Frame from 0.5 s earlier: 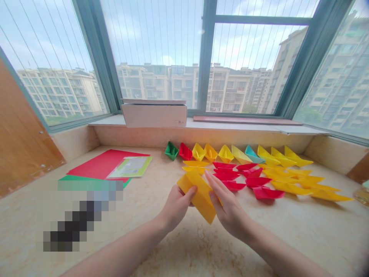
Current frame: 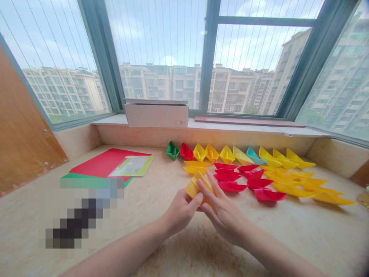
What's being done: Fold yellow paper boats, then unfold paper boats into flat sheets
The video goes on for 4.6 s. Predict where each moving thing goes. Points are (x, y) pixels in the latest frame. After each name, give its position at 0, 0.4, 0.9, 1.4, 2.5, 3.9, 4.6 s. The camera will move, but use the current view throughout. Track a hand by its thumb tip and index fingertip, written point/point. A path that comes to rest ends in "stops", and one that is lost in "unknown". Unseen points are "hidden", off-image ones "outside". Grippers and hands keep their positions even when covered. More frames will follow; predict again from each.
yellow folded paper: (199, 189) (202, 199) (203, 201) (205, 201) (205, 202) (208, 186) (208, 187)
left hand: (207, 194)/(211, 195) (203, 186)/(202, 184) (202, 185)/(203, 189) (203, 187)/(202, 186) (204, 190)/(203, 188) (199, 182)/(198, 179) (198, 179)/(198, 180)
right hand: (202, 206)/(199, 182) (208, 198)/(200, 182) (208, 198)/(200, 187) (210, 198)/(201, 186) (211, 198)/(201, 187) (219, 180)/(214, 177) (221, 180)/(215, 177)

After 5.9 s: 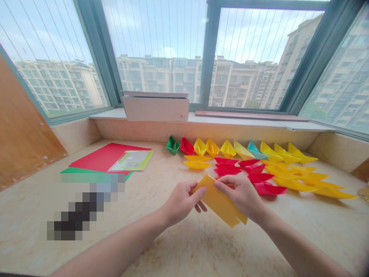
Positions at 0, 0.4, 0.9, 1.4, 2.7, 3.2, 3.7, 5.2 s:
yellow folded paper: (220, 202) (221, 202) (221, 203) (221, 204) (220, 205) (223, 221) (222, 227) (204, 181)
left hand: (210, 189)/(210, 193) (209, 189)/(210, 195) (210, 190)/(210, 193) (209, 190)/(211, 194) (207, 190)/(210, 196) (208, 195)/(206, 207) (211, 197)/(209, 210) (190, 167)/(191, 175)
right hand: (215, 184)/(212, 188) (215, 182)/(213, 189) (214, 184)/(213, 189) (215, 183)/(213, 188) (214, 187)/(213, 190) (212, 187)/(208, 190) (213, 185)/(210, 195) (220, 174)/(214, 181)

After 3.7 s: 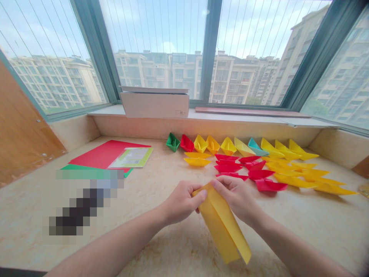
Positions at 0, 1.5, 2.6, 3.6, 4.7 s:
yellow folded paper: (222, 223) (204, 177) (212, 174) (214, 174) (217, 184)
left hand: (210, 194)/(208, 206) (190, 163)/(191, 172) (195, 172)/(198, 170) (212, 192)/(209, 192) (216, 198)/(214, 208)
right hand: (213, 181)/(210, 191) (220, 171)/(214, 177) (227, 171)/(224, 170) (225, 167)/(223, 162) (229, 166)/(219, 170)

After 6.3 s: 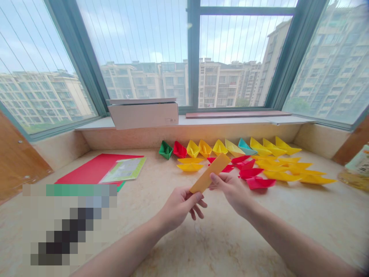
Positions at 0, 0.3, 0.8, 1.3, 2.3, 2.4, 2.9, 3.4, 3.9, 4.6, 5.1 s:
yellow folded paper: (209, 175) (209, 174) (203, 182) (202, 191) (198, 188) (198, 189) (199, 197) (197, 194) (202, 204) (204, 215) (203, 212)
left hand: (205, 195)/(203, 201) (202, 192)/(199, 198) (203, 197)/(200, 202) (206, 201)/(199, 208) (206, 200)/(199, 192) (206, 200)/(201, 197) (206, 195)/(209, 196) (200, 190)/(205, 190) (205, 197)/(206, 200) (199, 190)/(204, 198) (196, 186)/(206, 197)
right hand: (208, 177)/(202, 183) (215, 170)/(209, 175) (207, 180)/(201, 180) (211, 175)/(211, 190) (201, 189)/(195, 192) (198, 195)/(196, 198) (203, 184)/(197, 185) (204, 183)/(201, 180) (202, 189)/(198, 184) (204, 192)/(198, 190) (208, 194)/(197, 195)

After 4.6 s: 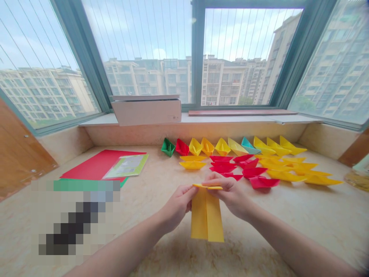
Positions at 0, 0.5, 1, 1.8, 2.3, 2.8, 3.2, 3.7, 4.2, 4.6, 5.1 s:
yellow folded paper: (207, 212) (206, 209) (201, 203) (202, 204) (200, 205) (199, 204) (197, 203) (208, 209) (215, 210) (207, 184) (209, 184)
left hand: (203, 187)/(207, 195) (199, 183)/(209, 194) (199, 181)/(205, 189) (198, 181)/(202, 192) (202, 185)/(203, 193) (200, 182)/(200, 189) (199, 182)/(198, 188) (204, 188)/(199, 199) (210, 196)/(211, 205) (203, 186)/(200, 184) (202, 187)/(206, 192)
right hand: (207, 190)/(201, 188) (211, 192)/(200, 192) (208, 183)/(200, 178) (205, 186)/(202, 180) (204, 189)/(201, 183) (209, 189)/(202, 180) (211, 180)/(203, 176) (211, 181)/(208, 175) (207, 185)/(205, 171) (214, 175)/(213, 167) (208, 184)/(210, 177)

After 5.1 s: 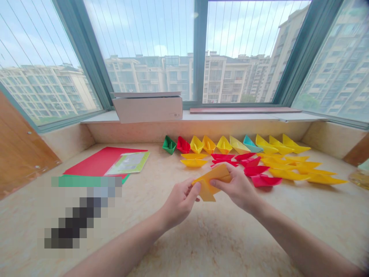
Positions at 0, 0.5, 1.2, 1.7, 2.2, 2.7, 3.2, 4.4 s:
yellow folded paper: (210, 182) (210, 190) (200, 191) (202, 187) (210, 188) (209, 197) (203, 192) (204, 196)
left hand: (203, 184)/(207, 189) (213, 201)/(214, 201) (210, 191)/(209, 193) (208, 189)/(207, 180) (212, 197)/(211, 190) (213, 196)/(214, 191) (211, 193)/(211, 188) (202, 180)/(201, 187)
right hand: (210, 182)/(211, 174) (209, 184)/(208, 175) (210, 194)/(196, 183) (208, 193)/(198, 177) (210, 181)/(207, 179) (213, 191)/(198, 183) (209, 191)/(196, 177) (207, 184)/(202, 173)

